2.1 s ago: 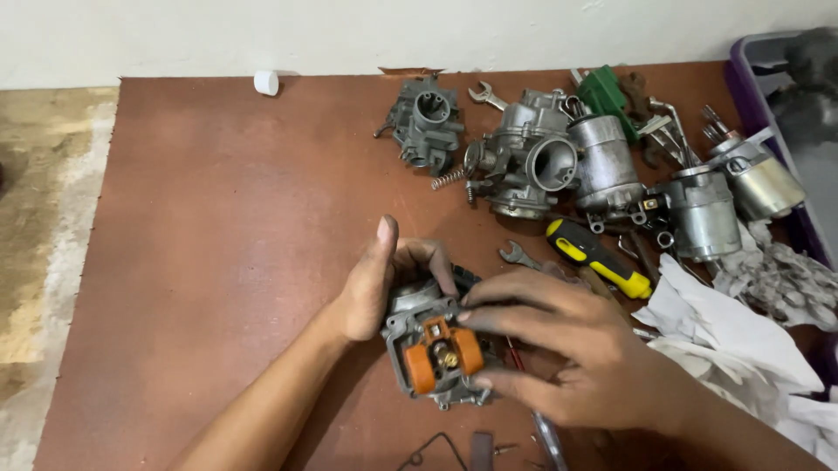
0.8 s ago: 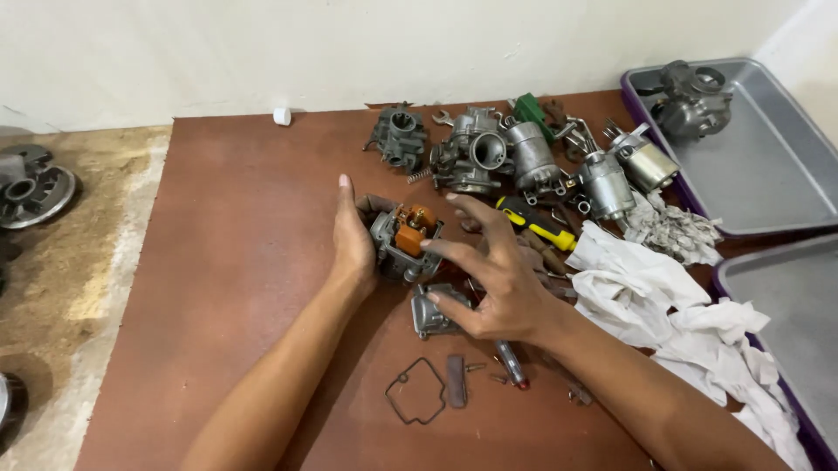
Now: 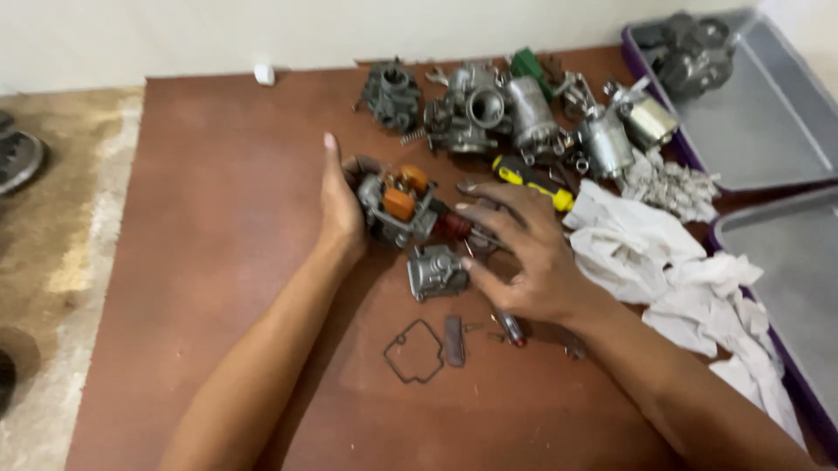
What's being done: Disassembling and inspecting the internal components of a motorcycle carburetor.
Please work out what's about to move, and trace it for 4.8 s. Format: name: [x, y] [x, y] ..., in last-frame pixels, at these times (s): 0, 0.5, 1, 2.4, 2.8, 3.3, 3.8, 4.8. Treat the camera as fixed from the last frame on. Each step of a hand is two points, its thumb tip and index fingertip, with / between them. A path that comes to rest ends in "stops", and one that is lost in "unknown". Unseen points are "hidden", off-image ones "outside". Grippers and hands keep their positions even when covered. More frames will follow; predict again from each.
carburetor body with orange float: [397, 205] [391, 219] [389, 255] [402, 336] stops
thin black rubber gasket: [414, 352] [414, 352] [414, 352] [414, 352] [414, 357] [432, 321] [456, 276] [459, 278]
left hand: [322, 140]/[380, 171] [310, 155]/[368, 179] [295, 186]/[349, 195] [306, 219]/[342, 245] [288, 209]/[329, 231] [459, 297]/[451, 291] [467, 271]/[440, 323] [474, 266]/[471, 312]
right hand: [463, 260]/[460, 208] [466, 313]/[464, 279] [401, 269]/[404, 208] [448, 358]/[451, 346] [437, 386]/[447, 375] [470, 317]/[472, 309] [495, 271]/[495, 264] [495, 282]/[494, 282]

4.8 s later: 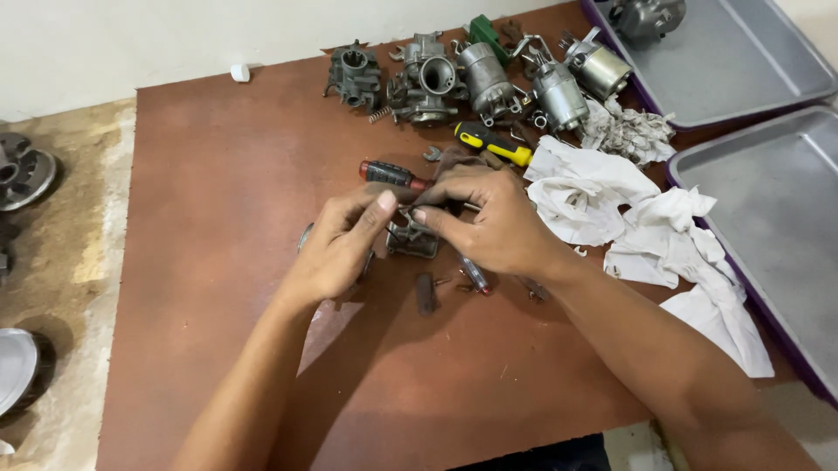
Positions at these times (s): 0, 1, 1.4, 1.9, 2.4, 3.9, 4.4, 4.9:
thin black rubber gasket: [402, 222] [394, 217] [403, 228] [362, 237] [366, 195] hidden [409, 257] [421, 242]
gray metal float bowl: [412, 237] [412, 237] [412, 237] [410, 228] [432, 213] [437, 256] [451, 242] [451, 259]
left hand: [389, 197]/[401, 243] [359, 193]/[357, 234] [380, 233]/[387, 228] [349, 200]/[354, 216] [335, 185]/[347, 203] [377, 233]/[386, 220] [429, 268]/[416, 226] [413, 261]/[412, 239]
right hand: [417, 214]/[418, 215] [439, 195]/[439, 200] [432, 211]/[434, 215] [414, 253]/[411, 205] [460, 188]/[434, 183] [444, 238]/[433, 222] [455, 223]/[452, 214] [450, 230]/[449, 228]

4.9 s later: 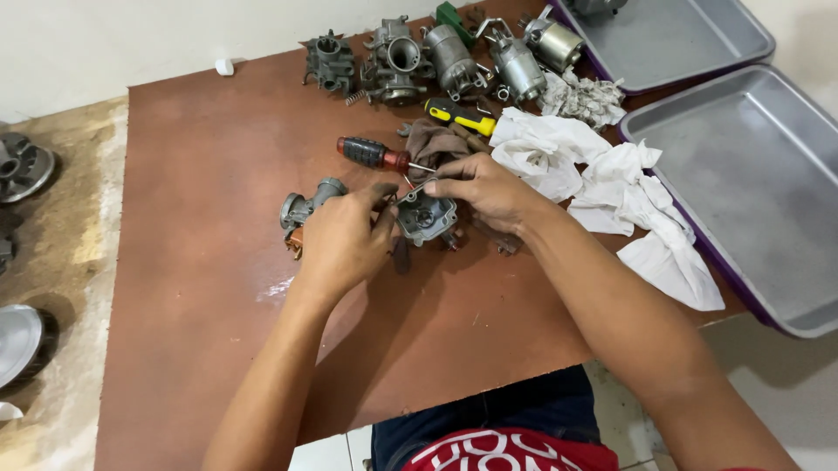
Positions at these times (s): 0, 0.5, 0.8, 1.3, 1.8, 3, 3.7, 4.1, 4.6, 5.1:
gray metal float bowl: [427, 215] [428, 199] [421, 195] [425, 169] [433, 163] [415, 151] [374, 129] [382, 133] [389, 142] [389, 143]
small folded strip of sandpaper: [402, 256] [402, 256] [402, 256] [402, 256] [402, 256] [402, 256] [410, 259] [426, 242] [432, 158] [440, 150]
left hand: [390, 214]/[390, 197] [404, 218]/[391, 180] [414, 243]/[399, 156] [403, 200]/[410, 134] [408, 195]/[421, 123] [408, 187]/[403, 103] [375, 164]/[365, 86] [385, 168]/[374, 89] [393, 176]/[385, 91] [392, 179]/[385, 94]
right hand: [425, 190]/[425, 188] [433, 174]/[431, 173] [431, 174]/[426, 170] [440, 170]/[440, 143] [446, 167]/[445, 136] [443, 141]/[434, 140] [425, 276]/[409, 250] [418, 236]/[408, 221] [427, 143]/[427, 122] [445, 150]/[454, 120]

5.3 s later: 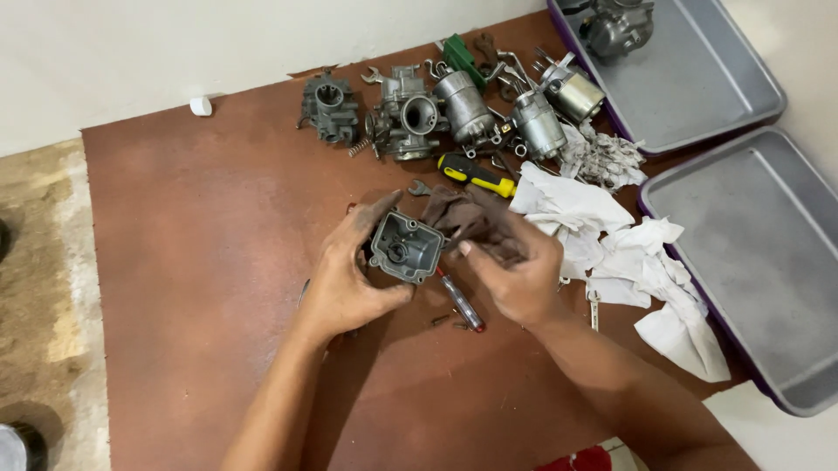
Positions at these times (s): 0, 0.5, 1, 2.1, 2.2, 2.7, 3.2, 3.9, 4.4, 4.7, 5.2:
gray metal float bowl: [407, 247] [406, 246] [426, 280] [436, 326] [435, 327] [432, 335] [429, 339] [428, 340] [417, 340] [415, 344] [415, 352]
small folded strip of sandpaper: [461, 239] [449, 271] [470, 297] [469, 325] [470, 326] [470, 322] [469, 329] [461, 325] [450, 323] [447, 324] [435, 319]
left hand: [409, 286]/[402, 195] [413, 284]/[402, 193] [440, 310]/[400, 219] [456, 351]/[403, 282] [459, 351]/[405, 292] [450, 356]/[417, 306] [446, 352]/[407, 319] [450, 352]/[408, 314] [442, 359]/[402, 321] [443, 368]/[403, 324] [439, 374]/[405, 326]
right hand: [463, 245]/[467, 208] [445, 268]/[441, 260] [468, 291]/[462, 286] [470, 321]/[462, 316] [472, 323]/[463, 318] [480, 333]/[471, 329] [472, 343]/[473, 329] [475, 343]/[456, 315] [467, 344]/[450, 318] [467, 345]/[449, 318] [461, 345]/[435, 319]

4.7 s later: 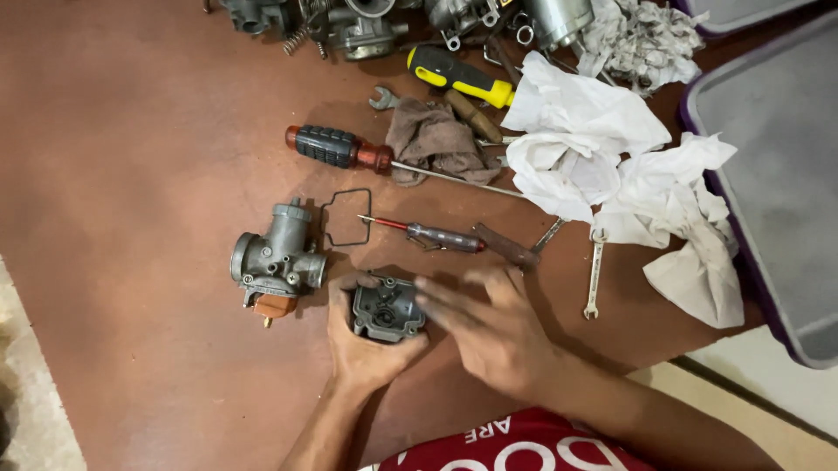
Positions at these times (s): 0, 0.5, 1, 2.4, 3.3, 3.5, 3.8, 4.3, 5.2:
small folded strip of sandpaper: [419, 297] [405, 289] [421, 304] [416, 287] [422, 310] [419, 324] [430, 314] [447, 332] [435, 325]
right hand: [446, 316]/[421, 293] [439, 316]/[405, 290] [453, 324]/[420, 306] [443, 308]/[414, 286] [461, 337]/[421, 315] [452, 345]/[421, 329] [452, 336]/[431, 325] [444, 335]/[429, 313] [447, 326]/[429, 316]

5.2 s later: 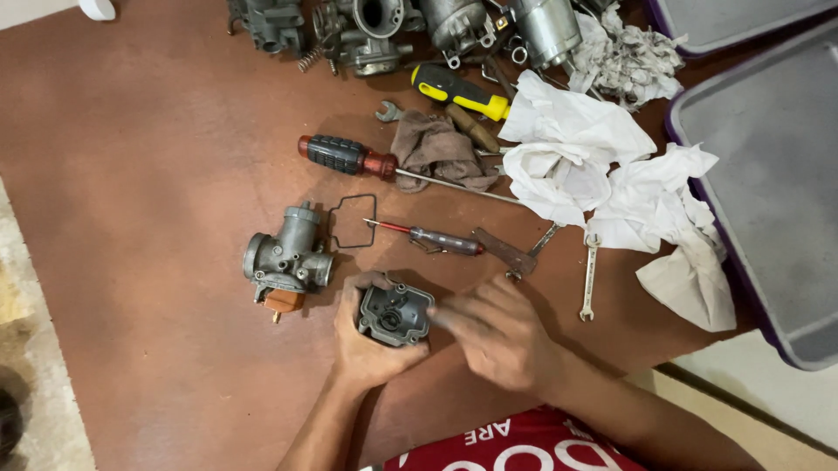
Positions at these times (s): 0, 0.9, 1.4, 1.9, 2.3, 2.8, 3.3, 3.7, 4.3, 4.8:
gray metal float bowl: [395, 315] [395, 317] [400, 237] [388, 228] [393, 233] [398, 221] [393, 213] [395, 196] [396, 191] [384, 195]
small folded strip of sandpaper: [437, 318] [432, 324] [452, 263] [446, 250] [453, 246] [450, 256] [444, 250] [419, 238] [421, 241] [441, 244]
left hand: [421, 340]/[385, 288] [421, 345]/[386, 291] [435, 274]/[385, 163] [447, 270]/[386, 156] [450, 270]/[396, 166] [442, 269]/[400, 155] [435, 240]/[374, 138] [409, 178]/[347, 123] [420, 185]/[348, 133] [429, 196]/[327, 117]
right hand: [448, 319]/[432, 309] [445, 325]/[423, 314] [468, 244]/[438, 256] [491, 252]/[430, 237] [495, 248]/[443, 238] [476, 249]/[439, 242] [475, 252]/[427, 237] [444, 252]/[408, 233] [446, 248]/[412, 234] [473, 246]/[455, 260]

